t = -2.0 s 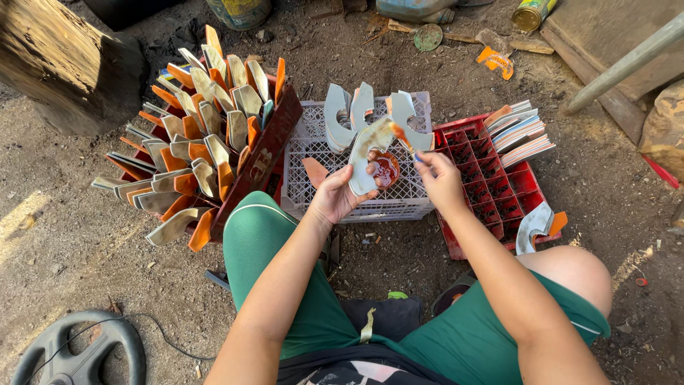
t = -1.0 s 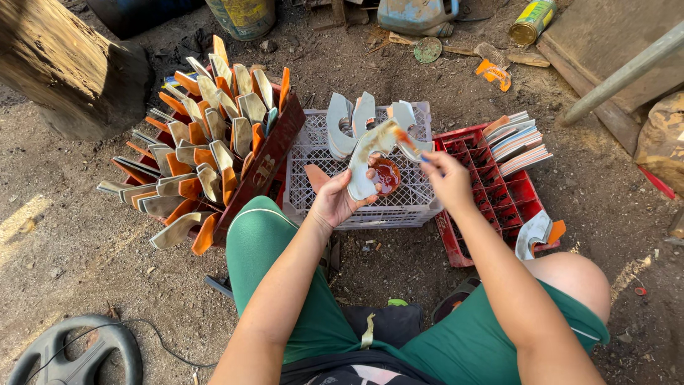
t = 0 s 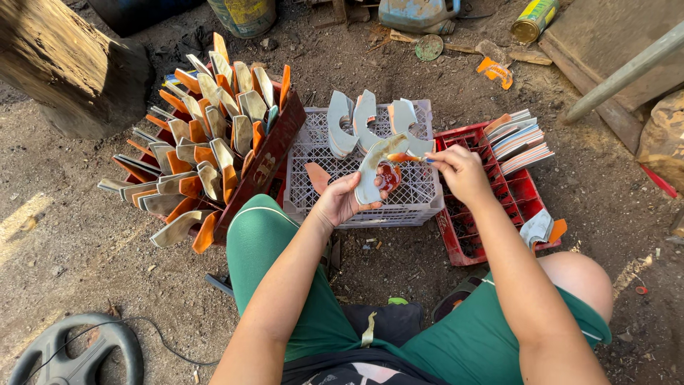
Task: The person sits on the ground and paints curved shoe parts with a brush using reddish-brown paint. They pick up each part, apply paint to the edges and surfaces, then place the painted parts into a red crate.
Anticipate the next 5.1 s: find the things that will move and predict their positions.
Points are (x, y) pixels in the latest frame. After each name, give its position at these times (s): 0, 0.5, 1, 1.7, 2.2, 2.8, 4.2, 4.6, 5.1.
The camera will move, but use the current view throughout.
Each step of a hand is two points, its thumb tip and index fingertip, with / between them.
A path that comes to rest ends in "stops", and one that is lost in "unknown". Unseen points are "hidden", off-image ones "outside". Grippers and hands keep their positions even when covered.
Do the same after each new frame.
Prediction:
curved grey-white shoe part: (371, 165) (375, 166) (373, 163) (382, 167) (381, 163) (368, 144) (406, 181) (400, 176) (382, 167)
blue-and-white handled brush: (418, 159) (393, 172) (422, 152) (415, 159) (437, 145) (420, 148) (438, 139) (442, 133) (403, 182)
left hand: (356, 172)/(378, 174) (360, 172)/(380, 177) (357, 172)/(377, 173) (353, 200)/(365, 172) (349, 199)/(360, 170) (382, 173)/(383, 153) (378, 194)/(389, 172) (367, 192)/(376, 174) (351, 189)/(358, 175)
right hand: (427, 167)/(424, 158) (412, 176)/(406, 166) (426, 174)/(426, 165) (425, 168)/(426, 161) (441, 159)/(443, 150) (420, 166)/(409, 174) (427, 163)/(424, 166) (439, 150)/(434, 159) (413, 186)/(421, 195)

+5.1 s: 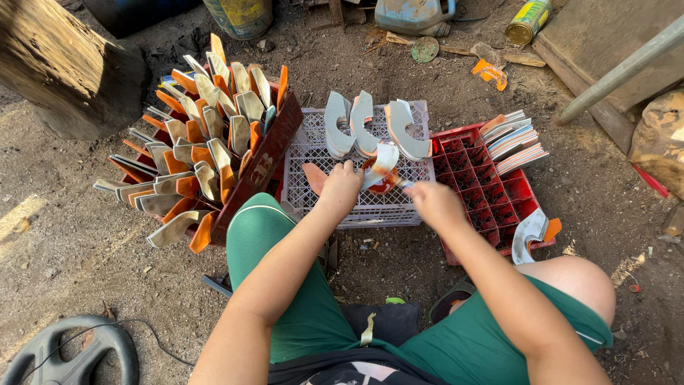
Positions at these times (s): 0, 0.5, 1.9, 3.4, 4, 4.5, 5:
blue-and-white handled brush: (401, 182) (416, 160) (412, 169) (417, 160) (422, 158) (394, 181) (416, 158)
right hand: (411, 186)/(420, 195) (420, 171)/(426, 172) (416, 177)/(427, 177) (423, 171)/(431, 172) (426, 170)/(432, 167) (408, 184)/(415, 181) (421, 171)/(426, 172)

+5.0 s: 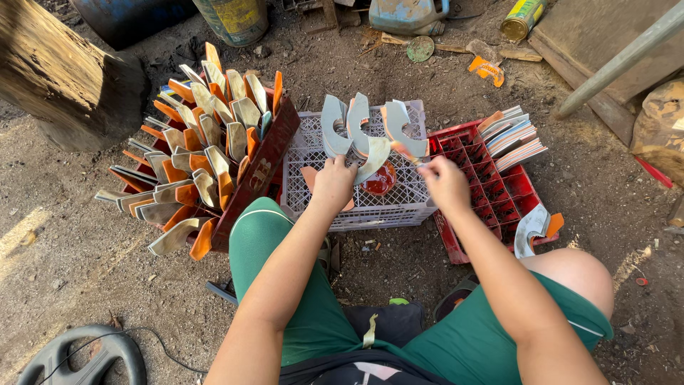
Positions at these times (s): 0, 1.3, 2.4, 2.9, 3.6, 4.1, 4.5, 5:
curved grey-white shoe part: (372, 163) (358, 168) (360, 165) (362, 168) (363, 165) (357, 163) (353, 160) (351, 160)
blue-and-white handled brush: (413, 159) (409, 158) (396, 160) (399, 156) (400, 156) (415, 147) (401, 170) (406, 158)
left hand: (346, 183)/(354, 169) (347, 169)/(368, 170) (347, 166)/(368, 163) (351, 170)/(369, 167) (353, 167)/(370, 163) (348, 165)/(366, 162) (343, 164)/(360, 160) (340, 162)/(357, 159)
right hand: (418, 173)/(423, 173) (411, 171)/(414, 170) (399, 170)/(403, 166) (403, 166)/(406, 165) (406, 169)/(412, 168) (415, 162)/(419, 162) (408, 176)/(415, 174) (411, 168)/(420, 165)

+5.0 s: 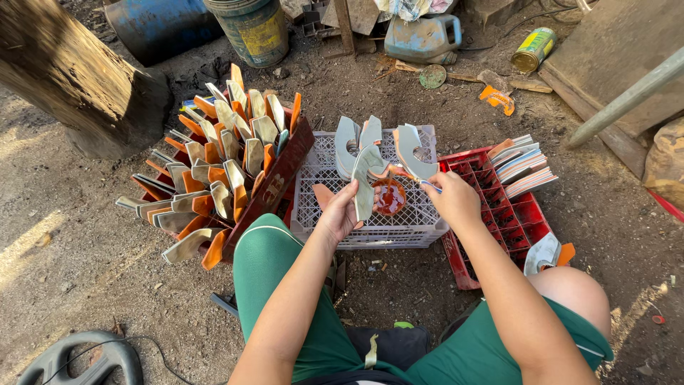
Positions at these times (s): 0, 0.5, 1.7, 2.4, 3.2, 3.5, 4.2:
blue-and-white handled brush: (417, 180) (402, 182) (418, 173) (389, 191) (424, 178) stops
right hand: (421, 189)/(430, 187) (409, 188)/(419, 186) (422, 183)/(427, 182) (408, 194)/(412, 189) (426, 185)/(430, 185) (424, 185)/(427, 184) (424, 183)/(427, 178)

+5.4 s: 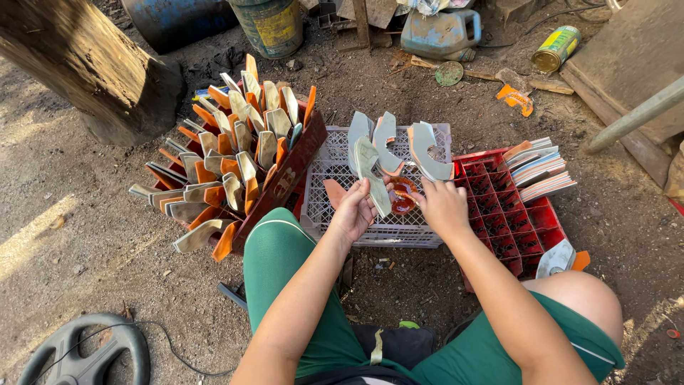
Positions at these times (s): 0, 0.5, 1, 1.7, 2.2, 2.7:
curved grey-white shoe part: (369, 174) (365, 171) (355, 165) (355, 180) (345, 187) (344, 185)
blue-and-white handled brush: (414, 197) (432, 207) stops
left hand: (365, 177)/(379, 177) (367, 179)/(370, 172) (359, 177)/(359, 167) (360, 193)/(358, 185) (347, 191)/(349, 190) (348, 188)/(345, 188)
right hand: (415, 195)/(425, 179) (447, 192)/(455, 180) (522, 253)/(531, 246) (509, 296)/(523, 289) (535, 277)/(563, 280) (531, 268)/(583, 274)

